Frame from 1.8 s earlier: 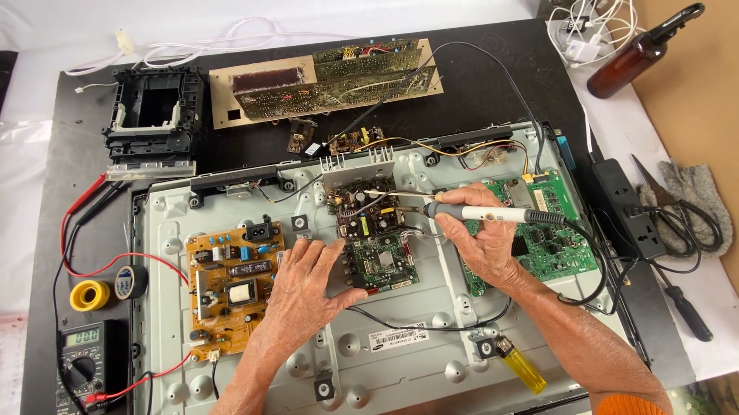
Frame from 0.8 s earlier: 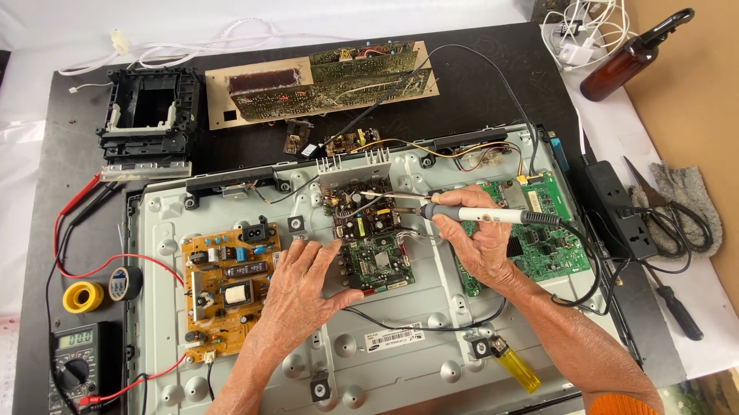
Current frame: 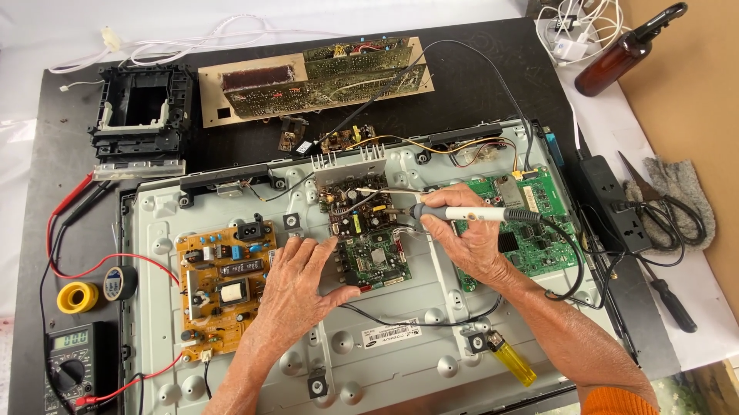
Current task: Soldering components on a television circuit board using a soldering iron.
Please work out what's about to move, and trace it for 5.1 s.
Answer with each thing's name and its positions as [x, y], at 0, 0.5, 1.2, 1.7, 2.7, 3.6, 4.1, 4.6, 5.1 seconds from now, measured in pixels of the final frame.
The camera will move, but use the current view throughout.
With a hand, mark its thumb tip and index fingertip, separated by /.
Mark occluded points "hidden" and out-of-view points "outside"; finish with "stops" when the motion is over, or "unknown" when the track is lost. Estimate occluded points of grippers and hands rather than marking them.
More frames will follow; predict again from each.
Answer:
white and grey soldering iron: [458, 213] [466, 213] [452, 221] [443, 225] [441, 256] [405, 312] [412, 306] [417, 295] [418, 283]
right hand: [425, 217]/[432, 203] [430, 216]/[438, 204] [414, 227]/[423, 211] [405, 230]/[413, 216] [399, 252]/[406, 242] [386, 297]/[367, 287] [390, 292]/[373, 281] [382, 281]/[379, 273] [375, 290]/[383, 263]

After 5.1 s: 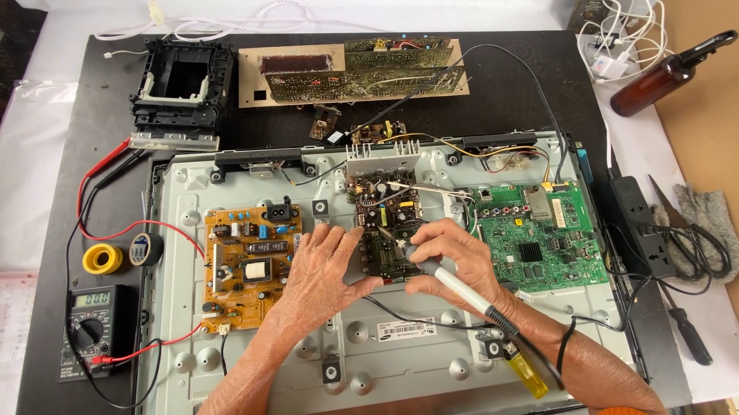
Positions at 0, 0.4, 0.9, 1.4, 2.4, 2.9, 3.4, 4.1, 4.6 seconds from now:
white and grey soldering iron: [447, 279] [447, 270] [444, 267] [453, 268] stops
right hand: [402, 282]/[414, 256] [411, 261]/[410, 250] [408, 258]/[405, 245] [415, 256]/[416, 246] [415, 257]/[413, 245] [408, 257]/[409, 245] [416, 253]/[415, 243] stops

